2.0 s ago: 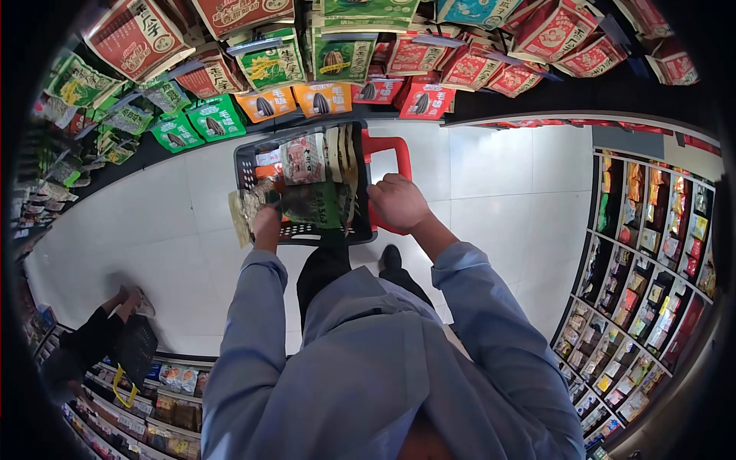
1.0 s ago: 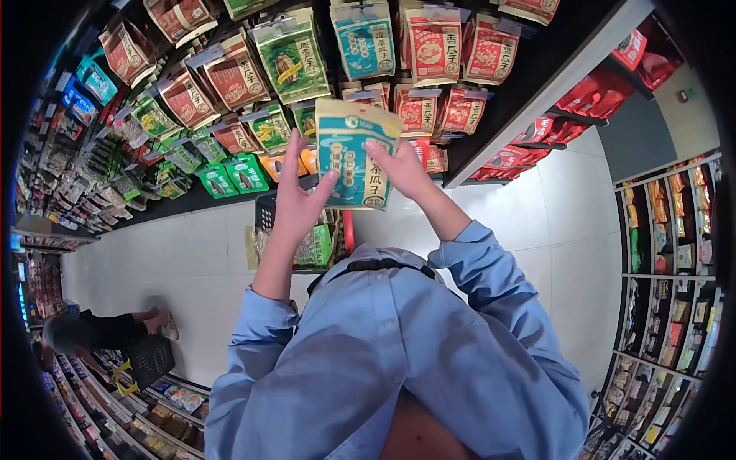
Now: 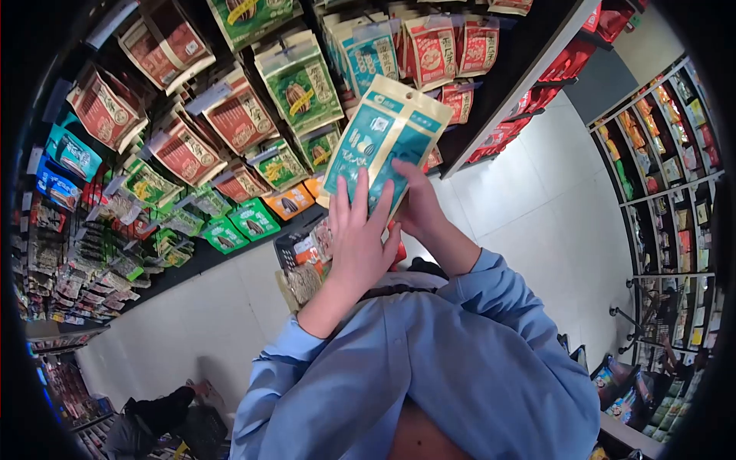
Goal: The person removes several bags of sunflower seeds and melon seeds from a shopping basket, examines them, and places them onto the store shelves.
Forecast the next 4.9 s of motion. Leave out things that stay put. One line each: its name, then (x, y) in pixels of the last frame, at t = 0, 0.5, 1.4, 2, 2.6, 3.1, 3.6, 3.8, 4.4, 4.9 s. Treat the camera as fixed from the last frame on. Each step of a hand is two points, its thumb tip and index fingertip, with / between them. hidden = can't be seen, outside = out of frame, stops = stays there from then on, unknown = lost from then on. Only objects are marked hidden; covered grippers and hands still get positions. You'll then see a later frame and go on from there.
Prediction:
teal sunflower seed bag: (383, 147) (357, 155) (376, 71) (366, 58) (373, 77) stops
cream and clear sunflower seed bag: (298, 285) (298, 285) (298, 285) (298, 285) (298, 285) (298, 285) (315, 267) (317, 263) (320, 262) (314, 261)
black shopping basket with red handle: (313, 259) (313, 259) (313, 259) (313, 259) (325, 262) (349, 250) (363, 244) stops
left hand: (393, 227)/(386, 183) (393, 189)/(363, 155) (399, 77)/(388, 42) (388, 64)/(380, 36) (344, 302)/(332, 300) (331, 290)/(331, 284) (312, 291)/(304, 280) (315, 283)/(308, 275) (319, 283)/(321, 284) (317, 272)/(319, 271)
right hand: (396, 163)/(377, 154) (356, 172)/(353, 139) (385, 45)/(375, 48) (396, 35)/(396, 29) (380, 211)/(373, 185) (402, 208)/(407, 186) (433, 229)/(438, 218) stops

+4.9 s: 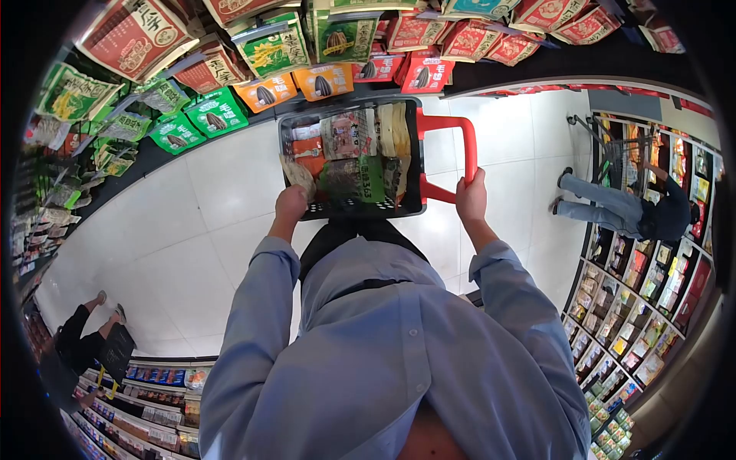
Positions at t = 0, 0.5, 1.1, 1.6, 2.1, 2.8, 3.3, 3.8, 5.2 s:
cream and clear sunflower seed bag: (298, 178) (322, 196) (348, 196) (272, 226) (160, 269) (109, 287) (71, 255) (96, 230) (97, 324)
black shopping basket with red handle: (352, 158) (354, 167) (330, 183) (275, 197) (201, 231) (203, 252) (203, 252) (203, 252) (151, 269)
left hand: (300, 193)/(302, 190) (314, 196)/(321, 188) (325, 200)/(335, 187) (250, 229)/(256, 211) (163, 272)/(165, 253) (122, 325)/(125, 285) (121, 303)/(87, 266) (133, 304)/(128, 250) (117, 347)/(118, 334)
right hand: (465, 180)/(472, 171) (444, 188)/(455, 172) (395, 199)/(410, 170) (344, 204)/(356, 173) (253, 234)/(245, 196) (76, 257)/(84, 259) (122, 305)/(95, 239) (123, 234)/(117, 220) (183, 230)/(186, 225)

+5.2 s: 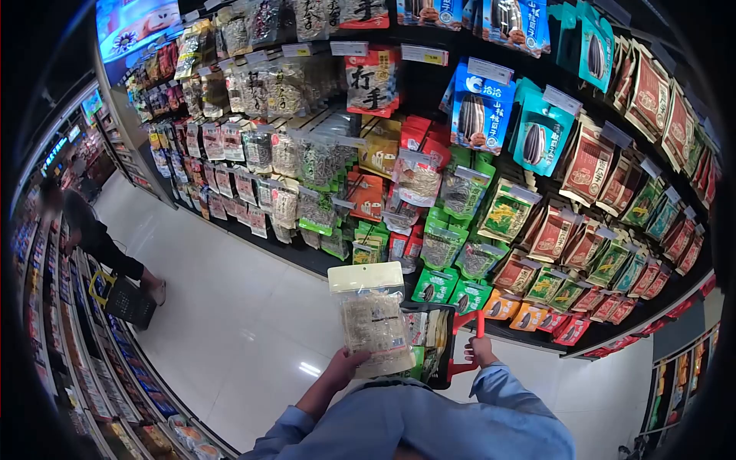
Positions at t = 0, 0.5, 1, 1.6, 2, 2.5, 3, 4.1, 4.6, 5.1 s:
cream and clear sunflower seed bag: (371, 320) (360, 298) (361, 286) (285, 247) (279, 244) (267, 236) (227, 217) (246, 187) (252, 172) (261, 153)
black shopping basket with red handle: (420, 344) (403, 334) (391, 327) (332, 322) (322, 323) (294, 300) (267, 274) (260, 257) stops
left hand: (367, 353)/(369, 348) (359, 332)/(364, 328) (357, 313)/(363, 310) (265, 280)/(278, 275) (259, 273)/(272, 268) (253, 260)/(263, 258) (213, 238)/(221, 233) (235, 213)/(237, 205) (234, 199)/(237, 178) (261, 155)/(263, 137)
right hand: (470, 341)/(470, 340) (438, 338)/(438, 334) (419, 335)/(419, 332) (386, 330)/(386, 328) (361, 322)/(364, 322) (331, 304)/(332, 304) (296, 283)/(297, 284) (280, 250)/(288, 249) (264, 171)/(263, 171) (275, 143)/(273, 144)

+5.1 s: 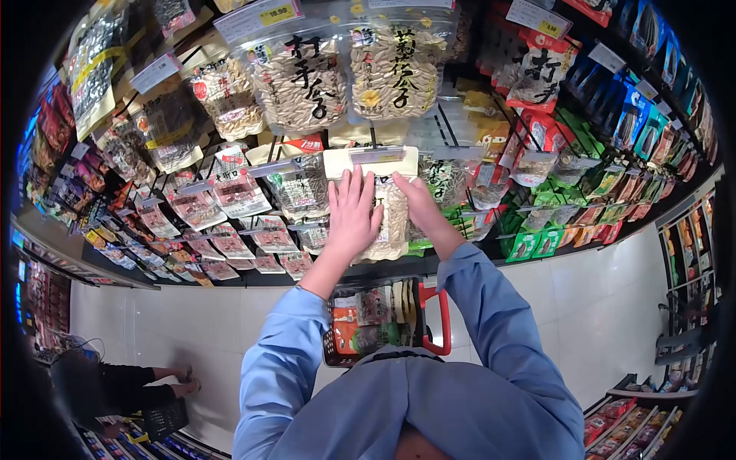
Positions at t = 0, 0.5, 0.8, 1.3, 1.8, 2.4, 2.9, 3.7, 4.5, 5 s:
cream and clear sunflower seed bag: (375, 202) (376, 198) (378, 202) (375, 204) (374, 201) (374, 185) (367, 185) (361, 181) stops
left hand: (379, 207)/(370, 174) (390, 185)/(378, 158) (394, 184)/(386, 161) (391, 186)/(382, 161) (390, 184)/(382, 158) (382, 175)/(379, 144) (389, 205)/(398, 176) (355, 228)/(334, 204) (354, 217)/(331, 213) (368, 219)/(340, 207)
right hand: (396, 176)/(385, 177) (397, 168)/(388, 171) (403, 170)/(393, 172) (400, 171)/(390, 173) (398, 169)/(388, 173) (408, 193)/(419, 181) (415, 293)/(414, 289) (437, 298)/(443, 289) stops

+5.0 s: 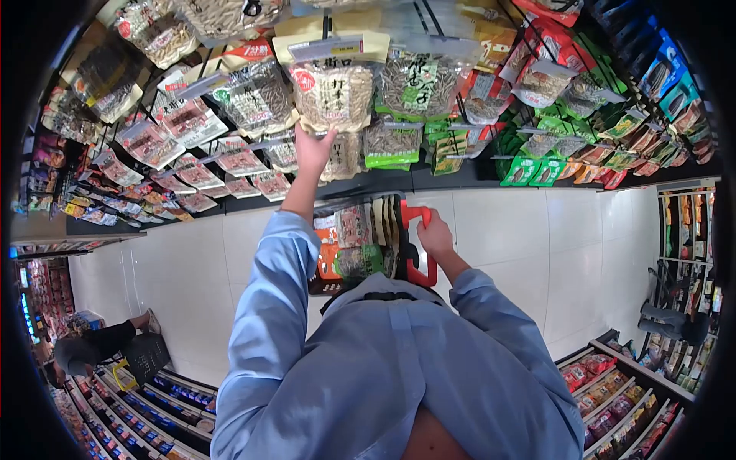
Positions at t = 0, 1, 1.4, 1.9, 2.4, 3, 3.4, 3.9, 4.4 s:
white and pink seed bag: (353, 225) (353, 225) (353, 225) (353, 225) (353, 225) (353, 225) (350, 223) (340, 228) (327, 244)
black shopping basket with red handle: (357, 243) (355, 243) (357, 243) (355, 244) (354, 243) (348, 247) (348, 240) (356, 240) (355, 257)
left hand: (335, 129)/(303, 118) (334, 135)/(309, 130) (345, 133)/(297, 126) (350, 156)/(307, 141) (309, 308)/(300, 302) (353, 273)/(349, 264) (361, 258)/(365, 249) (344, 245)/(343, 246) (344, 265)/(336, 268)
right hand: (422, 222)/(428, 212) (421, 221)/(428, 210) (422, 222)/(428, 211) (422, 222)/(428, 211) (423, 223)/(428, 212) (423, 226)/(432, 222) (423, 223)/(432, 219) (424, 224)/(431, 223) (363, 285)/(370, 242)

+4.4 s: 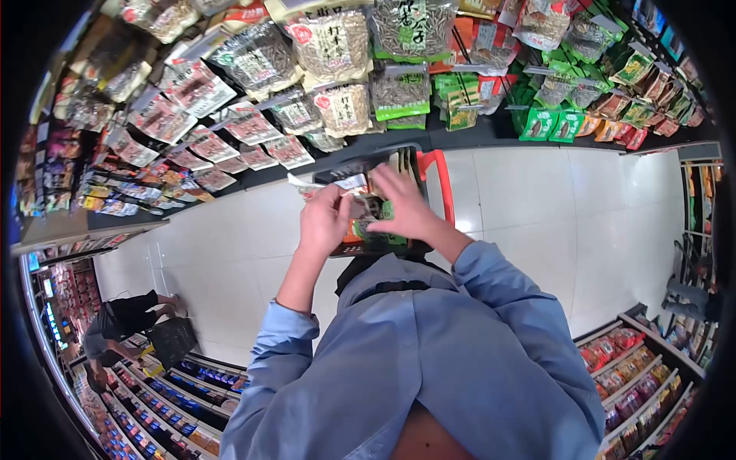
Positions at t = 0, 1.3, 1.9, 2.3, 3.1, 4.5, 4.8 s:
white and pink seed bag: (333, 182) (253, 181) (231, 196) (259, 186) (362, 139) (141, 37) (148, 17)
left hand: (349, 196)/(342, 201) (256, 280)/(229, 257) (196, 272)/(211, 235) (229, 263)/(234, 223) (374, 258)/(350, 209) unknown
right hand: (372, 222)/(376, 174) (234, 249)/(236, 218) (230, 233)/(236, 203) (270, 205)/(280, 167) (374, 185)/(372, 172) (100, 19)/(107, 15) unknown

